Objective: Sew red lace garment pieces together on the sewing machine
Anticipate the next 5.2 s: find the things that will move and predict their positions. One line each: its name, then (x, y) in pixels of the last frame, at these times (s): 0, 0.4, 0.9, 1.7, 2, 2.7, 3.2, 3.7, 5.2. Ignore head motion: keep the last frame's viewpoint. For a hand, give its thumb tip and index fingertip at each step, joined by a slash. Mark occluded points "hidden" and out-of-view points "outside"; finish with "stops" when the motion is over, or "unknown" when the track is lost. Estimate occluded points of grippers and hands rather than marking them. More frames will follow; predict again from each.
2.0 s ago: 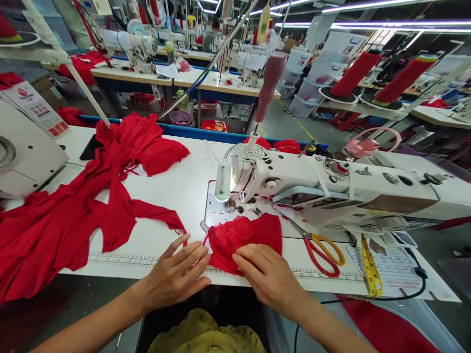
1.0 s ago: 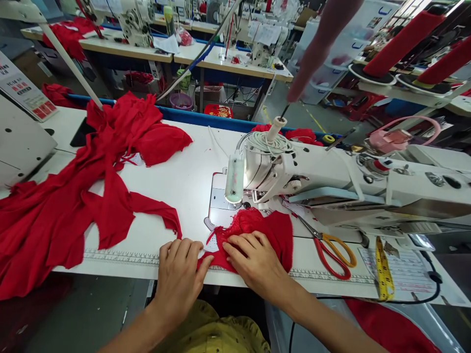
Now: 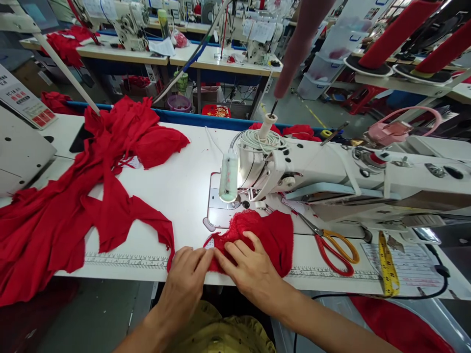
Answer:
red lace garment piece with strap and white label: (258, 239) (255, 240) (254, 240) (251, 249) (246, 256) (248, 263) (257, 262) (266, 257) (259, 274)
left hand: (203, 263)/(217, 253) (200, 255)/(210, 247) (195, 257)/(212, 250) (191, 259)/(211, 253) (207, 243)/(211, 235) (230, 246)/(224, 248) (237, 245)/(233, 246) (228, 254)/(241, 255) (245, 248)/(237, 256)
right hand: (229, 259)/(215, 250) (232, 254)/(223, 246) (220, 260)/(218, 254) (221, 232)/(219, 231) (219, 237)/(220, 242) (231, 239)/(229, 245) (241, 236)/(239, 242) (249, 259)/(243, 265) (248, 248)/(246, 255)

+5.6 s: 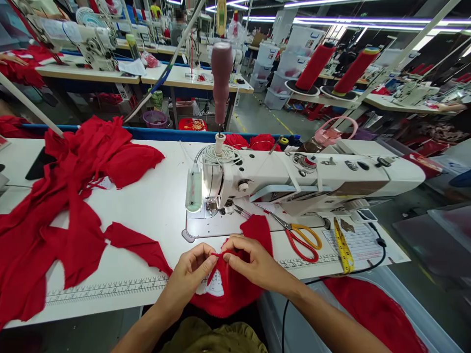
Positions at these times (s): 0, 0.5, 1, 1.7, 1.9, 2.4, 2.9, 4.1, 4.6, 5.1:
red lace garment piece with strap and white label: (235, 278) (233, 278) (235, 279) (234, 273) (235, 272) (237, 271) (237, 271) (230, 263) (188, 322) outside
left hand: (221, 254)/(215, 263) (215, 253)/(212, 264) (218, 249)/(214, 259) (220, 258)/(216, 267) (212, 251)/(210, 266) (213, 251)/(213, 265) (213, 251)/(211, 267) (199, 253)/(200, 256) (159, 307)/(179, 298) outside
right hand: (226, 255)/(224, 260) (229, 248)/(229, 253) (217, 257)/(208, 244) (213, 248)/(219, 254) (216, 256)/(223, 256) (217, 257)/(225, 257) (217, 257)/(220, 254) (218, 241)/(224, 249) (194, 310)/(171, 294) (131, 317)/(138, 320)

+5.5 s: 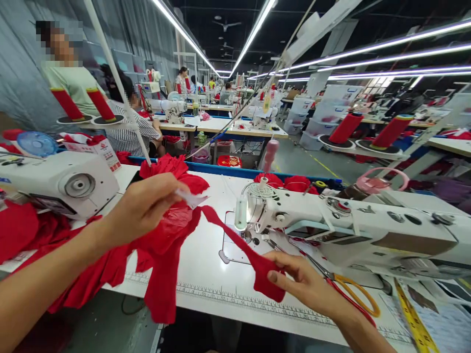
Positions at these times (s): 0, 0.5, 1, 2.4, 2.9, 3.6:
red lace garment piece with strap and white label: (169, 235) (185, 259) (169, 243) (182, 247) (211, 277) (219, 275)
left hand: (180, 194)/(186, 199) (202, 265)/(207, 264) (159, 273)/(174, 278) (227, 242)/(229, 237) (224, 243)/(234, 238) (241, 249)/(246, 240)
right hand: (264, 270)/(255, 270) (266, 275)/(267, 285) (263, 266)/(269, 277) (209, 292)/(198, 278) (257, 274)/(250, 279) (267, 264)/(262, 270)

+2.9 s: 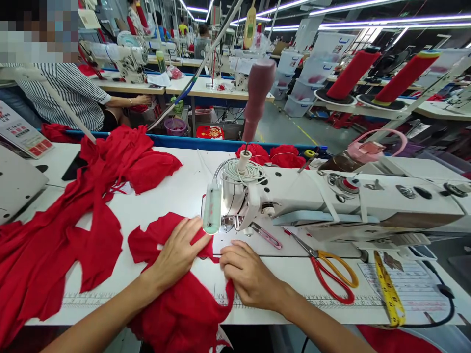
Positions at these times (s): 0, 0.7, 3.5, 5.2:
red lace garment piece with strap and white label: (179, 289) (190, 283) (178, 282) (181, 283)
left hand: (196, 240)/(209, 231) (218, 243)/(224, 230) (159, 194)/(169, 191) (208, 232)/(204, 239)
right hand: (236, 274)/(228, 281) (248, 260)/(242, 268) (224, 275)/(205, 258) (214, 269)/(211, 255)

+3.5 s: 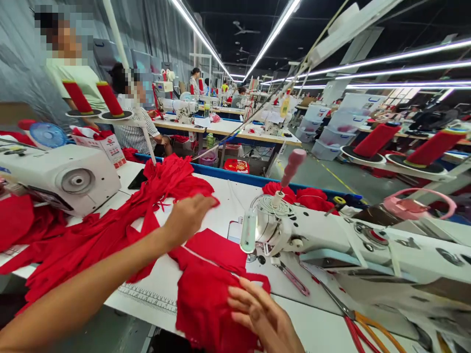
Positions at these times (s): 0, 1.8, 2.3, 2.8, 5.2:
red lace garment piece with strap and white label: (213, 289) (209, 296) (211, 295) (210, 296) (217, 278)
left hand: (206, 211)/(212, 209) (235, 255)/(230, 261) (232, 255)/(227, 262) (230, 256)/(227, 262) (244, 267)/(249, 260)
right hand: (256, 291)/(235, 275) (239, 293)/(237, 278) (240, 292)/(237, 277) (245, 282)/(241, 275) (264, 264)/(264, 276)

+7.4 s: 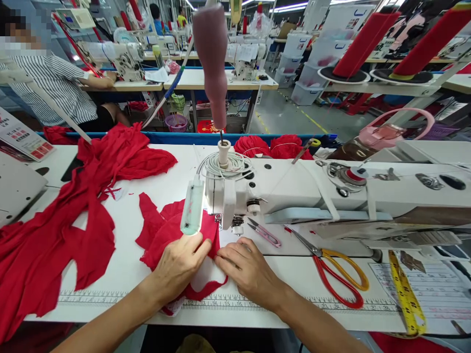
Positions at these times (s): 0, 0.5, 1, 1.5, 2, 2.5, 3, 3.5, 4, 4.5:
red lace garment piece with strap and white label: (177, 247) (179, 246) (174, 240) (177, 234) (178, 233) (179, 224) (178, 221) stops
left hand: (202, 244)/(208, 245) (204, 250)/(215, 255) (204, 248)/(216, 246) (204, 241)/(214, 239) (205, 245)/(216, 242) (205, 238)/(214, 237) (205, 244)/(216, 240) unknown
right hand: (228, 259)/(215, 260) (231, 259)/(216, 260) (235, 252)/(217, 254) (236, 257)/(217, 254) (236, 256)/(218, 254) (238, 257)/(216, 249) (235, 255)/(217, 251) (238, 255)/(215, 244) (233, 256)/(215, 252) (233, 253)/(216, 247)

